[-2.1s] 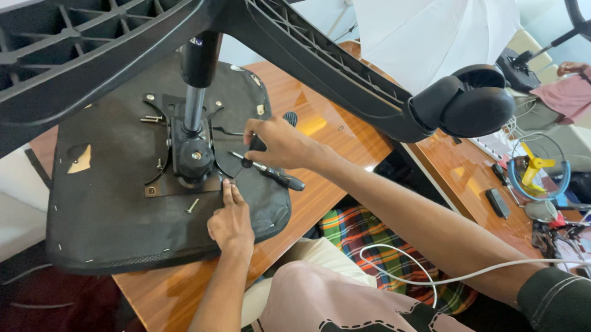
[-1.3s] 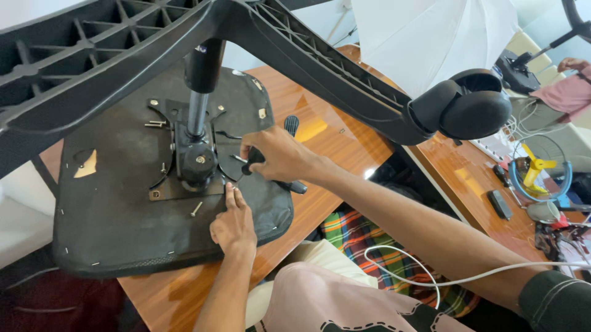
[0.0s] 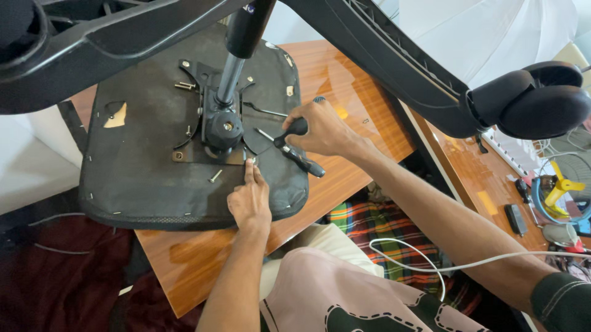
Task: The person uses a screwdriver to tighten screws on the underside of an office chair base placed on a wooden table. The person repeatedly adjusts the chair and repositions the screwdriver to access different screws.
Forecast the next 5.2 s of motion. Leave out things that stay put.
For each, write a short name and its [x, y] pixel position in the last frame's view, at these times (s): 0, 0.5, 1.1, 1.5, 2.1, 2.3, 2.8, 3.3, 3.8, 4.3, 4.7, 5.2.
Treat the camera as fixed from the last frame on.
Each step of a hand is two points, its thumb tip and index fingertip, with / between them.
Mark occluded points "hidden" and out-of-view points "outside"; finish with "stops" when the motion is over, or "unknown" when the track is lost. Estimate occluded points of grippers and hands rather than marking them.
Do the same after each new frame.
black-handled screwdriver: [282, 140] [277, 143] [287, 142] [285, 142] [280, 141] [282, 145] [279, 147] [316, 160] [375, 218] [350, 189] [299, 177] [310, 170]
black wheeled office chair: [224, 102] [224, 102] [224, 102] [224, 102] [224, 102] [224, 102] [224, 102] [224, 102] [221, 97] [234, 103] [249, 102] [252, 100]
left hand: [252, 196]/[249, 166] [251, 192]/[247, 162] [254, 201]/[254, 159] [253, 195]/[254, 159] [256, 200]/[254, 161] [253, 194]/[253, 163] [255, 199]/[252, 161] [250, 203]/[245, 187] [115, 192]/[72, 202] [156, 209]/[124, 226] [213, 219]/[190, 235] [226, 219]/[219, 241]
right hand: [293, 138]/[290, 128] [285, 145]/[287, 133] [293, 136]/[297, 134] [290, 148]/[289, 136] [284, 143]/[285, 133] [291, 150]/[288, 137] [283, 146]/[290, 140] [337, 163]/[332, 176] [386, 235]/[375, 229] [362, 203]/[362, 203] [311, 185]/[313, 180] [320, 182]/[326, 171]

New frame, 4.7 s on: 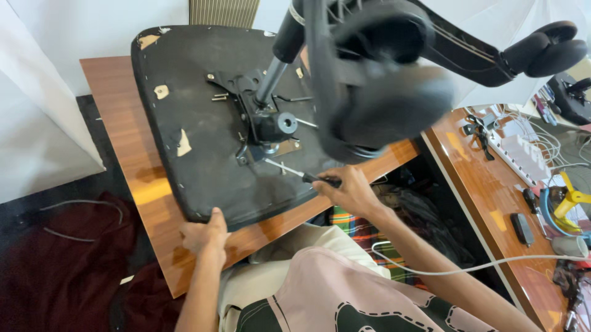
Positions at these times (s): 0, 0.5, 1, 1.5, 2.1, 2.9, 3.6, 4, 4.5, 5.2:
black-handled screwdriver: [306, 176] [317, 170] [313, 173] [310, 176] [289, 170] [283, 166] [278, 161] [308, 184] [324, 182] [317, 157]
black wheeled office chair: [261, 100] [265, 98] [258, 96] [281, 94] [278, 93] [289, 96] [284, 99] stops
left hand: [219, 211]/[195, 225] [232, 212]/[224, 232] [404, 150]/[331, 78] [432, 111]/[439, 86] [387, 169]/[397, 144] [248, 212]/[243, 208] [267, 195]/[250, 160] [267, 205]/[257, 161] [262, 194]/[267, 166] [257, 195]/[262, 173]
right hand: [317, 185]/[319, 180] [325, 183]/[331, 172] [336, 188]/[336, 180] [330, 185]/[329, 173] [304, 185]/[305, 173] [307, 147]/[315, 145] [289, 163]/[296, 159] [326, 197]/[324, 189] [339, 195]/[336, 185] [318, 161]/[320, 153]

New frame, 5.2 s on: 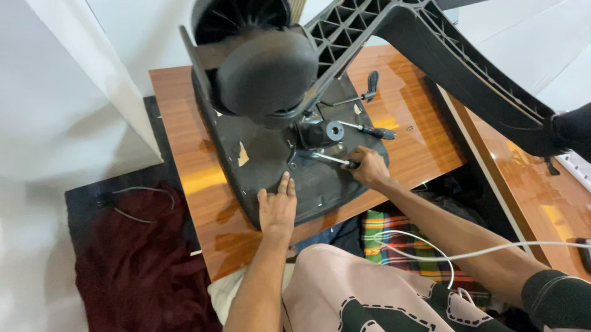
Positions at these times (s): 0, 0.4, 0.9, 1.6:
black-handled screwdriver: [343, 162] [306, 167] [300, 153] [336, 169]
left hand: [282, 199]/[288, 179] [283, 199]/[289, 178] [285, 200]/[292, 178] [283, 201]/[293, 168]
right hand: [343, 167]/[346, 159] [311, 172]/[306, 169] [295, 163]/[306, 159] [342, 181]/[338, 171]

